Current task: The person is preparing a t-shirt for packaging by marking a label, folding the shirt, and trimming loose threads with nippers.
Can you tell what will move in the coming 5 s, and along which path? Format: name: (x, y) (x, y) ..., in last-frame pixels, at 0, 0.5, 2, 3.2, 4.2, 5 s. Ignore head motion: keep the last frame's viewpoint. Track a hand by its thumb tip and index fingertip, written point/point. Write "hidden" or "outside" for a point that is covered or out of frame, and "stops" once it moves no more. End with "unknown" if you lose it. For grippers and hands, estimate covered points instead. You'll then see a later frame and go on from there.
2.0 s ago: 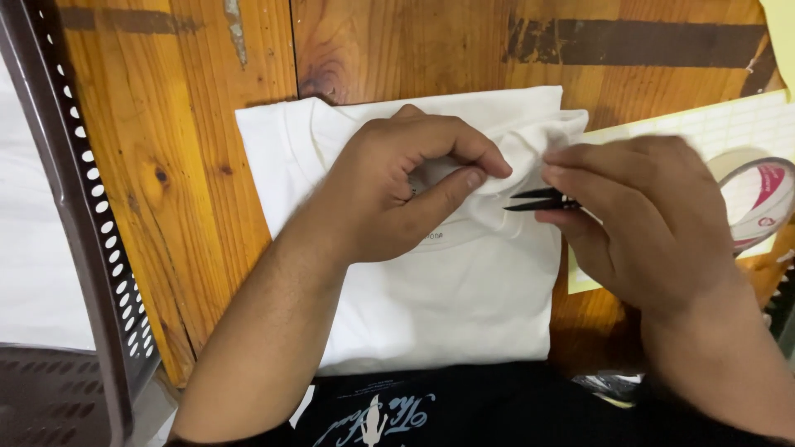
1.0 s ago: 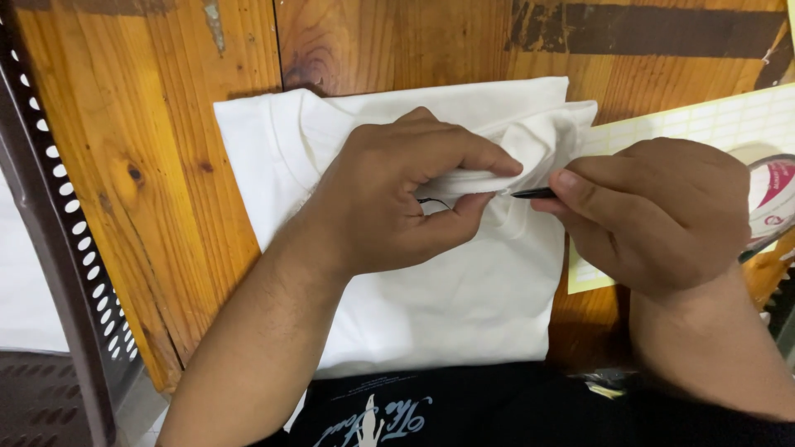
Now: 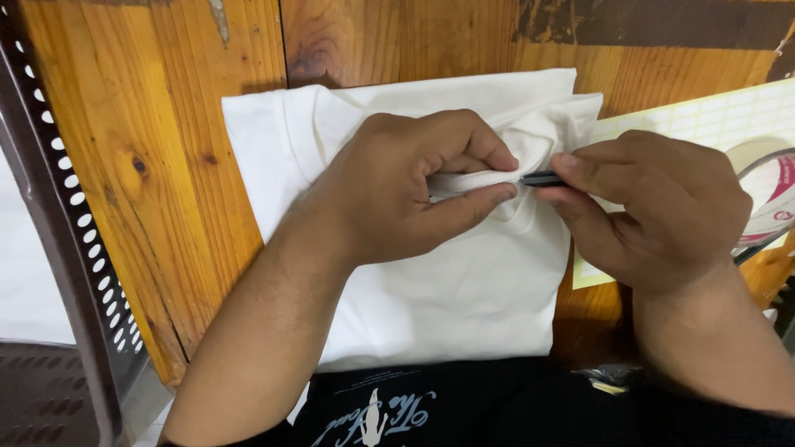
black thread nippers: (545, 179) (539, 179) (533, 182) stops
folded white t-shirt: (427, 238) (433, 241) (441, 254) (438, 255) stops
left hand: (508, 193)/(499, 166) (504, 189)/(499, 184) (508, 196)/(513, 180) (504, 197)/(515, 187) (496, 199)/(517, 187) (498, 198)/(502, 188)
right hand: (539, 189)/(568, 165) (534, 190)/(558, 161) (528, 193)/(550, 172) (521, 196)/(542, 167) (514, 200)/(538, 171) (520, 200)/(545, 172)

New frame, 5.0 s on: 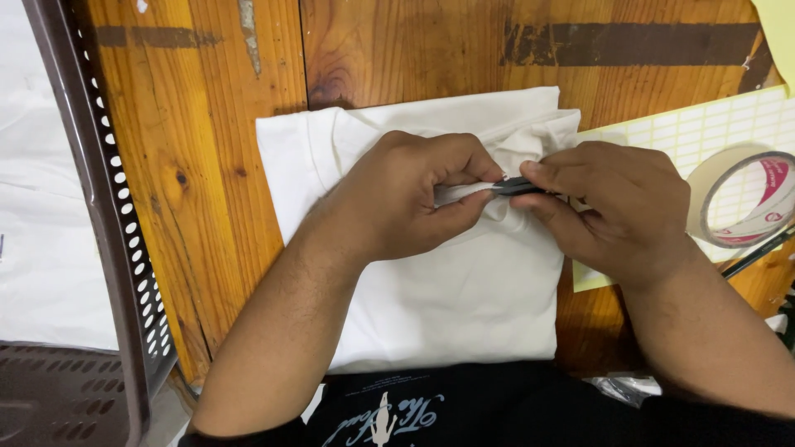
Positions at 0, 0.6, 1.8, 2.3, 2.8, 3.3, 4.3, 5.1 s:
black thread nippers: (518, 186) (512, 187) (511, 190) (510, 190) (505, 194) stops
left hand: (488, 195)/(490, 186) (488, 197)/(491, 189) (485, 203)/(492, 185) (488, 207)/(495, 186) (478, 208)/(494, 188) stops

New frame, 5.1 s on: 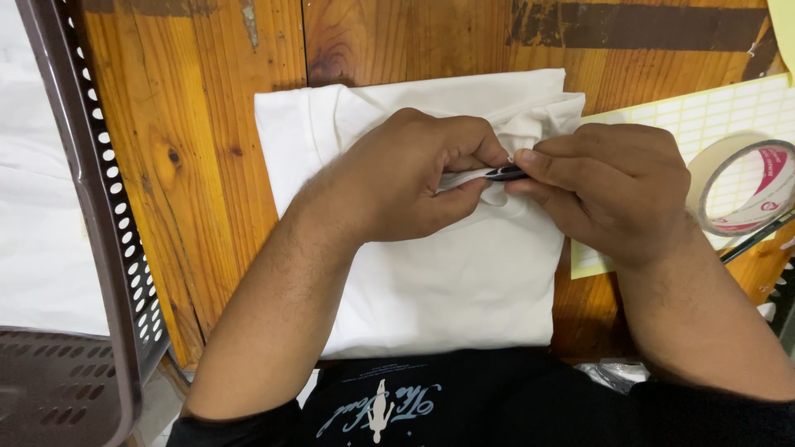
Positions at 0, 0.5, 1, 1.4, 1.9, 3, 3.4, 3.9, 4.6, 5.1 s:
black thread nippers: (508, 174) (505, 175) (509, 177) (594, 143) (577, 190) (587, 187) (594, 150) (593, 144) (540, 161) (525, 161)
left hand: (481, 185)/(499, 169) (478, 187)/(498, 175) (482, 188)/(502, 171) (484, 187)/(504, 166) (513, 202)/(513, 170) (486, 174)/(529, 126) (471, 100)/(437, 123) (474, 135)/(491, 122) (499, 157)/(495, 152) (491, 162)/(486, 165)
right hand: (507, 187)/(529, 163) (504, 191)/(521, 161) (506, 187)/(523, 164) (538, 171)/(582, 102) (518, 176)/(526, 143) (514, 159)/(539, 140) (548, 121)/(566, 106) (570, 161)/(590, 104) (529, 172)/(550, 153) (517, 171)/(540, 153)

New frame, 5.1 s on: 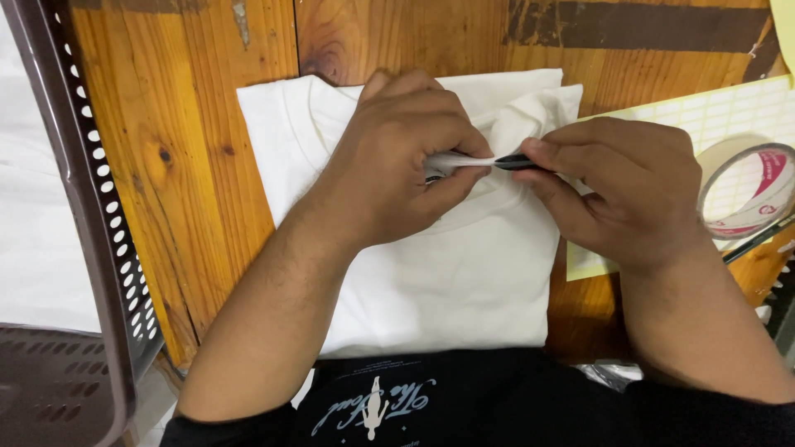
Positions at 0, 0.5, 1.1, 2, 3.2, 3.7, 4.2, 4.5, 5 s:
black thread nippers: (519, 163) (515, 165) (505, 165) (506, 166) (502, 167) stops
right hand: (511, 172)/(535, 154) (508, 172)/(528, 153) (500, 175)/(517, 154) (500, 174)/(517, 155) (495, 176)/(510, 156) stops

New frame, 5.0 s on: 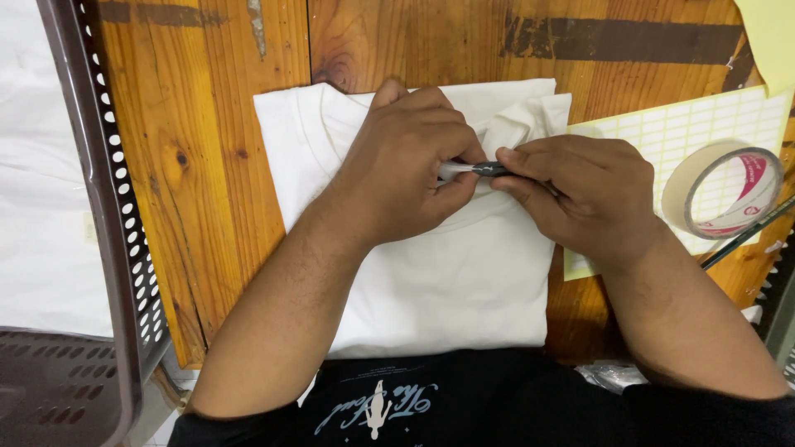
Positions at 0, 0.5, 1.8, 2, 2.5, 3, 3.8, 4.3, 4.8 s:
black thread nippers: (497, 170) (494, 171) (494, 170) (545, 159) (548, 180) (560, 189) (594, 136) (607, 125) (554, 168)
left hand: (476, 171)/(472, 175) (482, 174)/(471, 175) (481, 175)/(470, 172) (489, 174)/(474, 164) (475, 153)/(483, 156) (448, 99)/(433, 139) (468, 139)/(467, 98) (431, 103)/(453, 74) (465, 152)/(461, 135)
right hand: (490, 179)/(506, 160) (485, 180)/(499, 158) (485, 180)/(502, 162) (503, 173)/(541, 137) (509, 154)/(520, 147) (526, 161)/(535, 153) (562, 109)/(572, 100) (572, 104)/(595, 75) (515, 142)/(522, 128)

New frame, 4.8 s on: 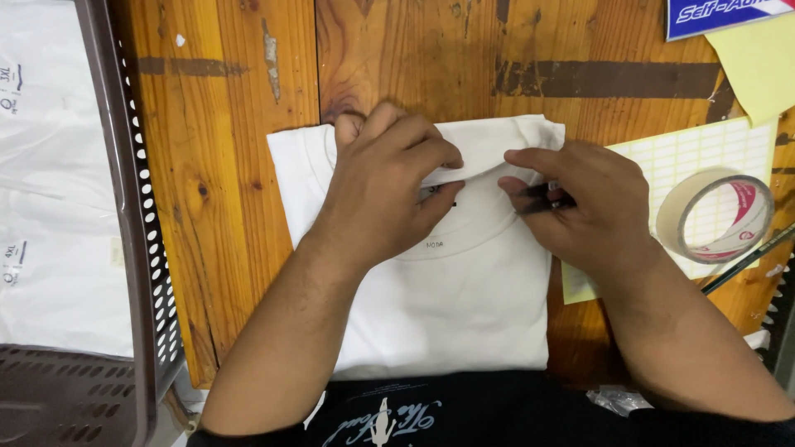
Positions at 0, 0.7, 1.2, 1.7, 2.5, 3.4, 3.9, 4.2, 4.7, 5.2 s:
black thread nippers: (544, 199) (538, 189) (508, 194) (495, 193) (487, 195) (502, 188) (497, 192) (492, 194) stops
left hand: (461, 184)/(455, 169) (470, 192)/(464, 187) (471, 199)/(465, 196) (468, 200)/(460, 203) (470, 200)/(459, 204) (474, 201)/(463, 205) (472, 199)/(463, 205) (471, 200)/(463, 204) (467, 196)/(465, 200) (469, 194)/(470, 198)
right hand: (508, 174)/(513, 162) (495, 210)/(520, 153) (496, 208)/(503, 175) (491, 202)/(499, 183) (483, 203)/(493, 186) (497, 195)/(506, 181) (490, 203)/(501, 184) stops

